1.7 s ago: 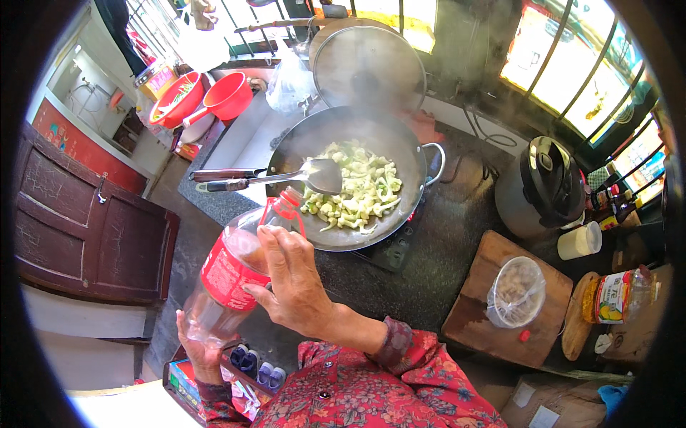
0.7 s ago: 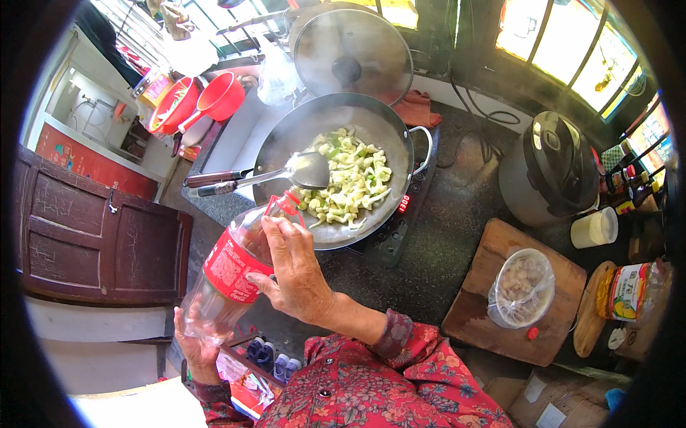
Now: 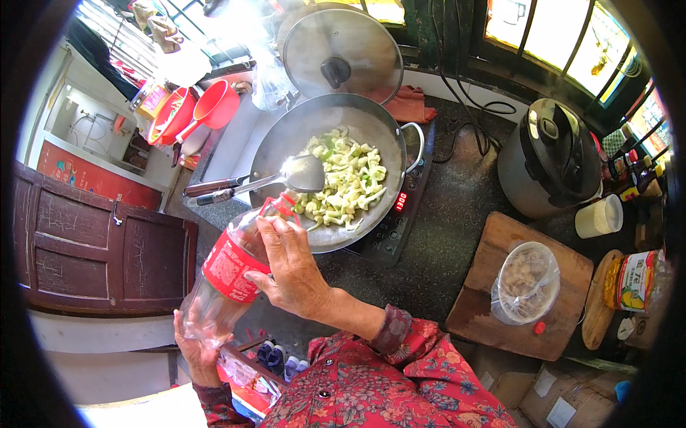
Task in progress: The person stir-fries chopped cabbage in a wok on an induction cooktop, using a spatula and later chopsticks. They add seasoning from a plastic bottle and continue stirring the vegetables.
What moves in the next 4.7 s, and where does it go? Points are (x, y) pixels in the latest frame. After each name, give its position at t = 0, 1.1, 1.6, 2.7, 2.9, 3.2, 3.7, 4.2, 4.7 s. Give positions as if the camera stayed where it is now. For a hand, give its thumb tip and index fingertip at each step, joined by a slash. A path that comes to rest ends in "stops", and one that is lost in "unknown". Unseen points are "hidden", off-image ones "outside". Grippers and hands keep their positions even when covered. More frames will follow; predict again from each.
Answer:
clear plastic bottle with red label: (234, 270) (234, 267) (236, 264) (246, 258) (275, 250) (257, 292) (257, 343) (269, 358) (266, 354)
left hand: (174, 309)/(199, 293) (173, 309)/(196, 292) (174, 305)/(198, 289) (192, 300)/(216, 283) (230, 296)/(254, 278) (264, 317)/(281, 300) (278, 339)/(285, 328) (293, 355)/(280, 341) (313, 366)/(257, 330)
right hand: (253, 274)/(263, 218) (254, 271)/(264, 216) (259, 270)/(266, 215) (264, 263)/(262, 211) (292, 244)/(284, 202) (240, 297)/(226, 284) (227, 376)/(216, 377) (239, 386)/(229, 382) (250, 387)/(240, 383)

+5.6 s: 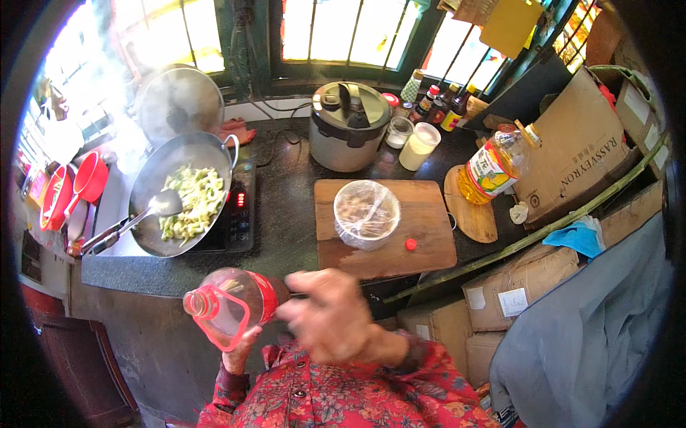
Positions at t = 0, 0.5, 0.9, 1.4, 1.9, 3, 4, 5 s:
clear plastic bottle with red label: (238, 300) (292, 237) (289, 228) (281, 228) (275, 229) (294, 216) (289, 214) (283, 220)
small red bottle cap: (411, 245) (397, 233) (380, 219) (345, 188) (273, 199) hidden hidden (285, 187)
left hand: (259, 321)/(206, 287) (311, 267)/(259, 225) (313, 257)/(258, 214) (301, 263)/(256, 208) (305, 258)/(261, 205) (320, 237)/(270, 193) (323, 230)/(265, 203) (319, 241)/(262, 209)
right hand: (296, 317)/(293, 304) (404, 252)/(409, 238) (410, 246)/(417, 238) (356, 202)/(344, 175) (290, 204)/(262, 189) (298, 178)/(288, 163) (285, 184)/(279, 170) (293, 197)/(272, 184)

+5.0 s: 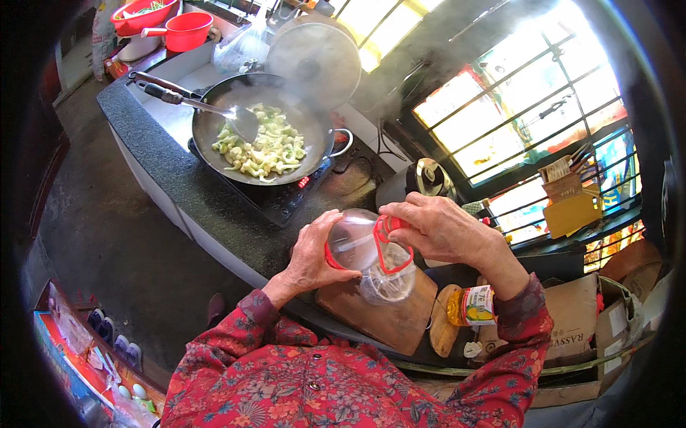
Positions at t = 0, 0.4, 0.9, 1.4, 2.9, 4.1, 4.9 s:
right hand: (396, 235)/(386, 211) (388, 224)/(399, 219) (401, 219)/(394, 211) (400, 231)/(385, 214) (388, 230)/(382, 213) (389, 235)/(384, 191) (376, 230)/(398, 224)

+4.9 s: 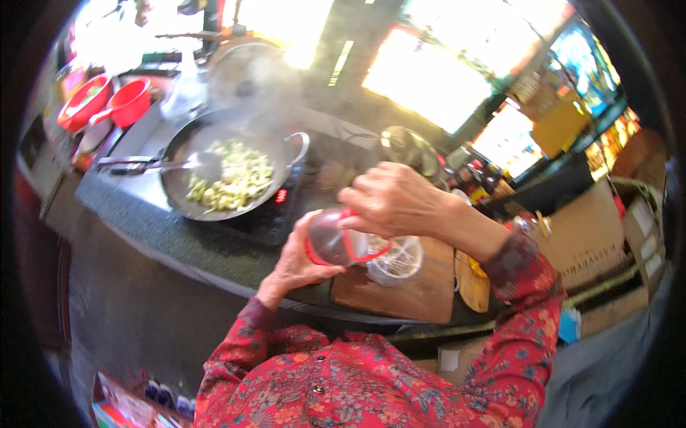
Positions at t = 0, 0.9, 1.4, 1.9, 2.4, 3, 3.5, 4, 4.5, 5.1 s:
clear plastic bottle with red label: (334, 236) (302, 246) (452, 212) (524, 188) (488, 191) (491, 183) stops
small red bottle cap: hidden (304, 197) hidden hidden hidden hidden (510, 168) stops
metal spatula with dark handle: (166, 166) (166, 166) (166, 166) (166, 166) (166, 166) (166, 166) (166, 166) (186, 203) (219, 196) (252, 208)
left hand: (345, 271)/(320, 209) (342, 268)/(294, 230) (323, 280)/(279, 243) (318, 280)/(299, 253) (285, 308)/(276, 283) (231, 309)/(225, 294) (136, 269)/(138, 261) (113, 189)/(125, 191) (122, 159)/(146, 180) (123, 159)/(146, 165)
right hand: (348, 220)/(368, 205) (306, 226)/(332, 211) (493, 150)/(492, 155) (545, 147)/(551, 153) (503, 171)/(508, 177) (485, 139)/(483, 143) (150, 189)/(153, 186) (167, 222)/(167, 217) (199, 239)/(217, 226) (239, 232)/(251, 238)

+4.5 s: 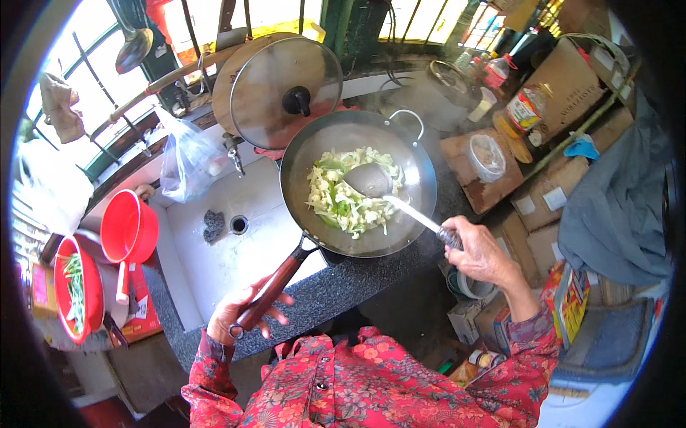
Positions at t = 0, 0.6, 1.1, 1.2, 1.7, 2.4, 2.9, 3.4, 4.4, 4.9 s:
metal spatula with dark handle: (409, 211) (434, 197) (417, 202) (435, 197) (398, 195) (441, 184) (395, 180) (418, 225) (373, 212) (397, 201)
left hand: (249, 289)/(279, 274) (247, 287)/(262, 262) (238, 277)/(256, 256) (239, 279)/(256, 256) (248, 287)/(261, 262) (247, 282)/(261, 261) (236, 265)/(250, 244) (256, 283)/(271, 263) (285, 300)/(301, 280) (294, 303)/(308, 283)
right hand: (450, 250)/(448, 230) (459, 219)/(462, 216) (462, 230)/(458, 213) (477, 226)/(474, 210) (424, 214)/(423, 210) (472, 203)/(467, 196) (429, 201)/(427, 186) (479, 257)/(465, 239) (415, 254)/(405, 227) (428, 244)/(423, 223)

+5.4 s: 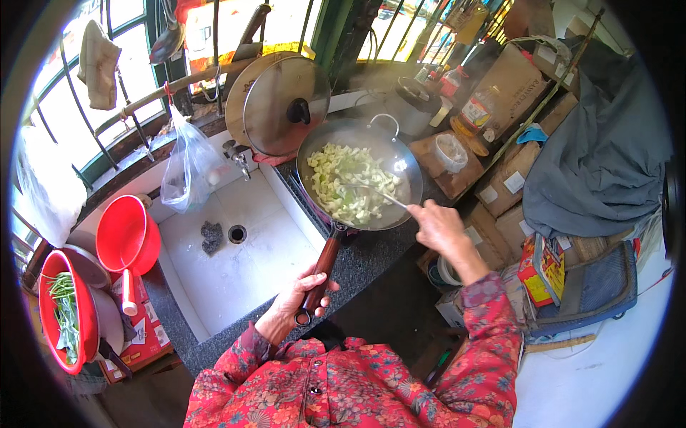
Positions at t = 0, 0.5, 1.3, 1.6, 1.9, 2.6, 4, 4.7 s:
metal spatula with dark handle: (390, 198) (398, 197) (402, 200) (409, 202) (386, 216) (380, 189) (398, 189) (383, 200)
right hand: (421, 231)/(415, 210) (421, 222)/(416, 207) (429, 225)/(420, 213) (429, 229)/(424, 219) (421, 245)/(412, 234) (414, 216)/(404, 201) (422, 217)/(417, 205) (416, 229)/(405, 214)

